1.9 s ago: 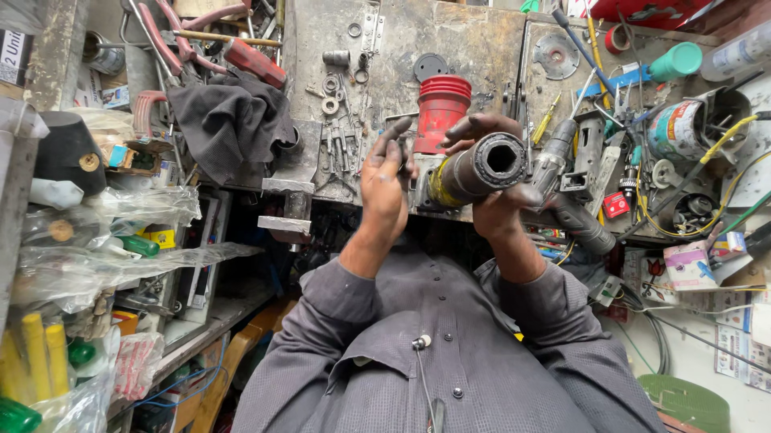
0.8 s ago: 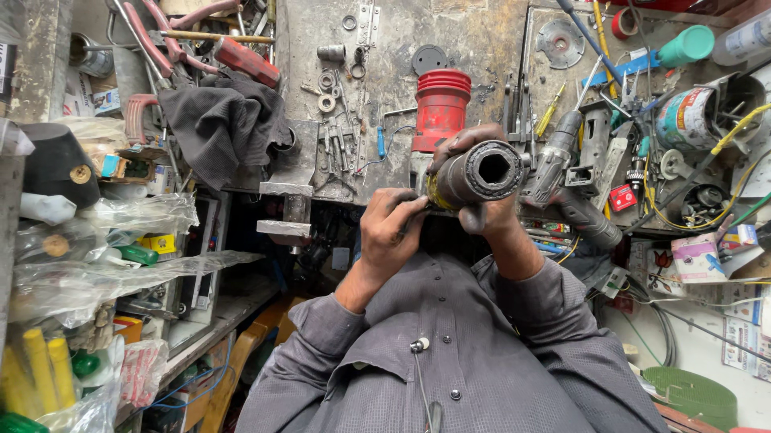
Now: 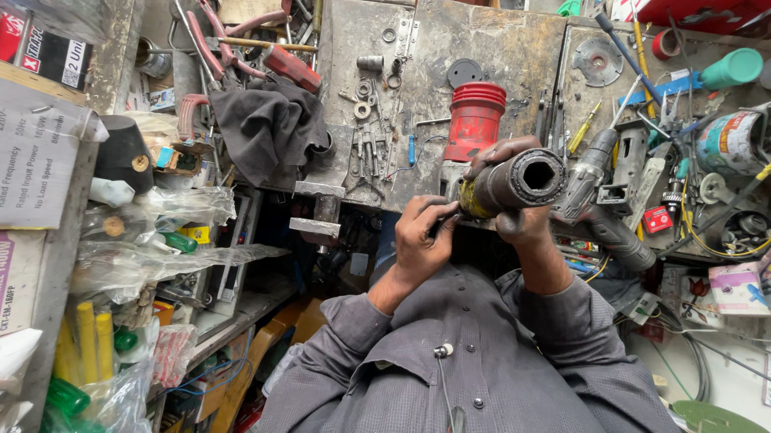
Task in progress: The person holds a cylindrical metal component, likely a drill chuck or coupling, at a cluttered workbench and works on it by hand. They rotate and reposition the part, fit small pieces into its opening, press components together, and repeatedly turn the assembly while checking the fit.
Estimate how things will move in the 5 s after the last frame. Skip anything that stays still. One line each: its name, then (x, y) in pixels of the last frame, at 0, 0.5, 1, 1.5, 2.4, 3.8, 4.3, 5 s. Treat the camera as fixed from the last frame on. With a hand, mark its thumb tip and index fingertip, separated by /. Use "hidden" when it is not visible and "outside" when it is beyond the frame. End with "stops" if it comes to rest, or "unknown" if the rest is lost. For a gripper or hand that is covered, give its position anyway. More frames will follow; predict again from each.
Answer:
red demolition hammer with steel barrel: (488, 176) (493, 184) (485, 191) (525, 173) (561, 161) (537, 179) (552, 150) (567, 115)
small dark bolt: (442, 221) (465, 210) (458, 214) (497, 199) (527, 194) (505, 205) (513, 192) (524, 167)
left hand: (457, 216)/(455, 202) (474, 208)/(470, 199) (467, 212)/(461, 206) (504, 201)/(500, 190) (533, 186)/(534, 178) (515, 201)/(515, 193) (516, 187)/(516, 177) (526, 168)/(520, 154)
right hand: (499, 224)/(499, 155) (496, 209)/(496, 167) (485, 213)/(485, 179) (531, 199)/(529, 164) (568, 185)/(564, 152) (541, 198)/(536, 171) (557, 183)/(546, 148) (574, 151)/(557, 113)

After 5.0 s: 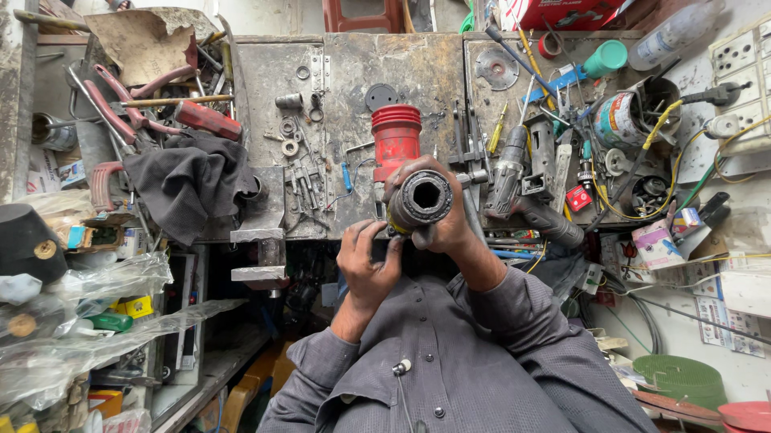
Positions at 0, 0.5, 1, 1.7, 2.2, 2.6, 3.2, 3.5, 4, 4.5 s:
red demolition hammer with steel barrel: (407, 188) (355, 204) (277, 202) (238, 91) (334, 116) (323, 123) (345, 137) (348, 134) (332, 151) (355, 171)
small dark bolt: (392, 237) (344, 254) (287, 254) (264, 163) (329, 181) (321, 184) (335, 192) (338, 192) (327, 200) (345, 216)
left hand: (395, 236)/(382, 224) (352, 244)/(344, 231) (293, 242)/(283, 231) (267, 164)/(257, 147) (335, 174)/(328, 162) (326, 180)/(319, 168) (343, 187)/(336, 177) (346, 183)/(340, 173) (332, 195)/(326, 184) (352, 210)/(345, 199)
right hand: (417, 240)/(401, 179) (360, 256)/(354, 193) (277, 255)/(282, 192) (233, 135)/(247, 85) (341, 159)/(335, 111) (328, 164)/(323, 117) (352, 174)/(344, 132) (356, 173)/(348, 131) (338, 189)/(331, 146) (365, 203)/(361, 158)

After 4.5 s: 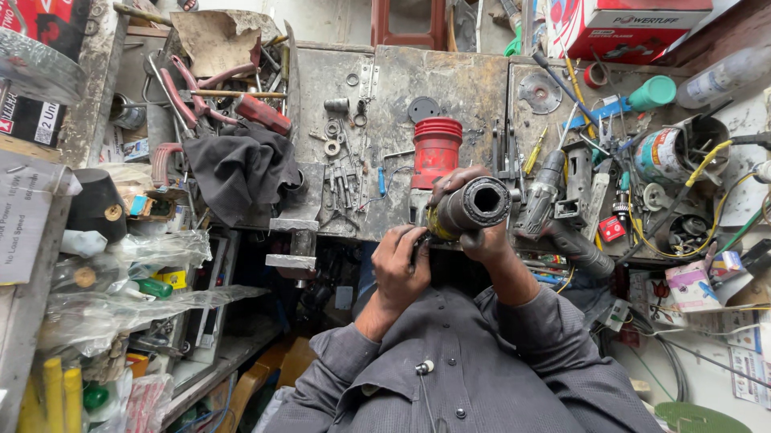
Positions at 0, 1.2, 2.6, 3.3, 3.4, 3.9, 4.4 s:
red demolition hammer with steel barrel: (449, 201) (386, 263) (377, 219) (402, 194) (398, 191) (330, 190) (321, 249)
small dark bolt: hidden hidden hidden (399, 164) (395, 163) (324, 212) (331, 236)
left hand: (426, 241)/(422, 228) (413, 291)/(387, 251) (404, 257)/(375, 179) (392, 168)/(402, 152) (384, 163)/(393, 144) (319, 197)/(327, 181) (334, 234)/(331, 220)
right hand: (462, 240)/(455, 185) (515, 251)/(461, 185) (413, 200)/(402, 193) (431, 163)/(417, 149) (440, 192)/(417, 155) (337, 218)/(357, 170) (329, 277)/(356, 233)

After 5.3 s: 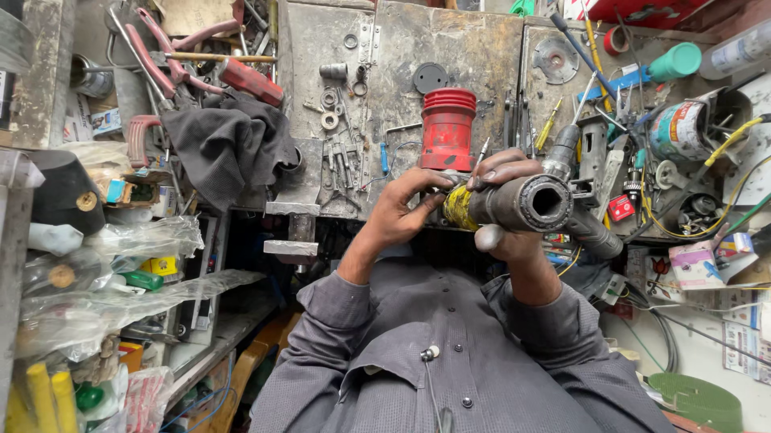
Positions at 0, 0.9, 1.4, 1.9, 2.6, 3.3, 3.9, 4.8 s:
red demolition hammer with steel barrel: (466, 196) (461, 230) (461, 246) (464, 255) (467, 262) (469, 263) (473, 271) (464, 273)
small dark bolt: (443, 191) (438, 208) (440, 220) (442, 228) (443, 232) (447, 232) (450, 240) (444, 243)
left hand: (438, 199)/(446, 185) (444, 209)/(450, 202) (446, 218)/(454, 215) (447, 228)/(453, 222) (450, 235)/(454, 223) (454, 230)/(457, 226) (460, 243)/(462, 232) (454, 244)/(458, 235)
right hand: (479, 245)/(493, 175) (479, 277)/(494, 203) (481, 293)/(495, 217) (481, 301)/(495, 229) (485, 310)/(497, 234) (486, 309)/(499, 237) (492, 318)/(504, 247) (482, 318)/(495, 249)

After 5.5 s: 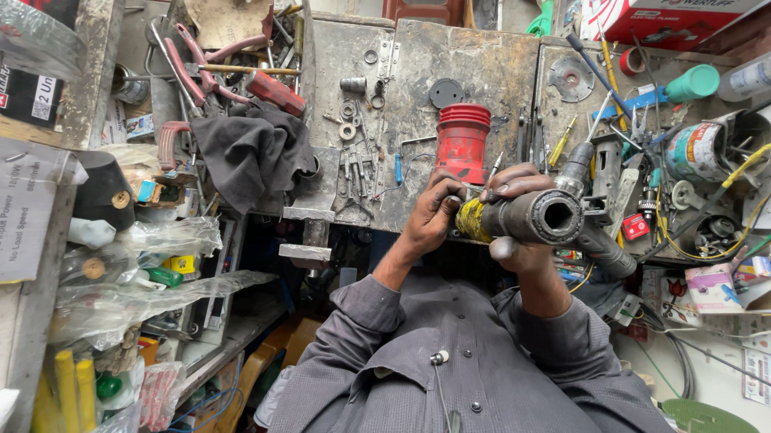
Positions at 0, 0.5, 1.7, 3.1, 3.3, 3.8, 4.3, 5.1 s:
red demolition hammer with steel barrel: (476, 209) (462, 211) (423, 201) (442, 213) (449, 213) (453, 223) (438, 198) (407, 160)
dark grey rag: (252, 153) (252, 153) (252, 153) (425, 213) (446, 213) (450, 206) (541, 215) (474, 179)
left hand: (464, 195)/(466, 194) (452, 196)/(455, 197) (369, 181)/(369, 159) (461, 260)/(443, 186) (465, 262)/(447, 187) (484, 260)/(444, 196) (466, 231)/(449, 193) (439, 197)/(424, 157)
right hand: (492, 253)/(507, 188) (473, 256)/(487, 193) (434, 241)/(451, 180) (467, 170)/(449, 149) (483, 168)/(461, 153) (488, 165)/(456, 156) (583, 186)/(572, 168) (481, 181)/(482, 155)

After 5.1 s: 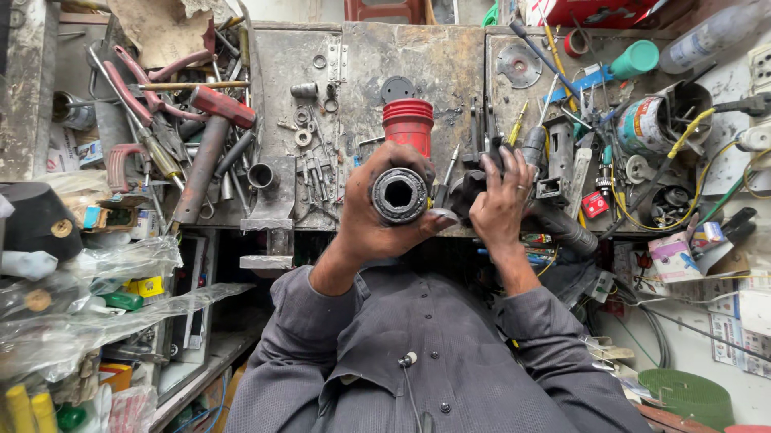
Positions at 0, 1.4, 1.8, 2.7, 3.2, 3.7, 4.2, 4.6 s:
red demolition hammer with steel barrel: (402, 178) (370, 182) (357, 184) (349, 179) (336, 176) (340, 177) (355, 183) (359, 187)
dark grey rag: (479, 186) (451, 166) stops
black-handled socket driver: (445, 184) (476, 236) (425, 219) (399, 265) (371, 222) (363, 232) (381, 243) (386, 244)
left hand: (449, 223)/(424, 173) (425, 222)/(400, 172) (414, 221)/(390, 172) (409, 214)/(384, 166) (391, 221)/(370, 162) (388, 227)/(373, 161) (397, 231)/(389, 168) (393, 233)/(394, 169)
right hand: (485, 186)/(484, 157) (517, 251)/(543, 211) (447, 231)/(465, 192) (444, 258)/(421, 249) (397, 229)/(412, 201) (385, 235)/(395, 217) (402, 239)/(405, 224) (419, 255)/(412, 245)

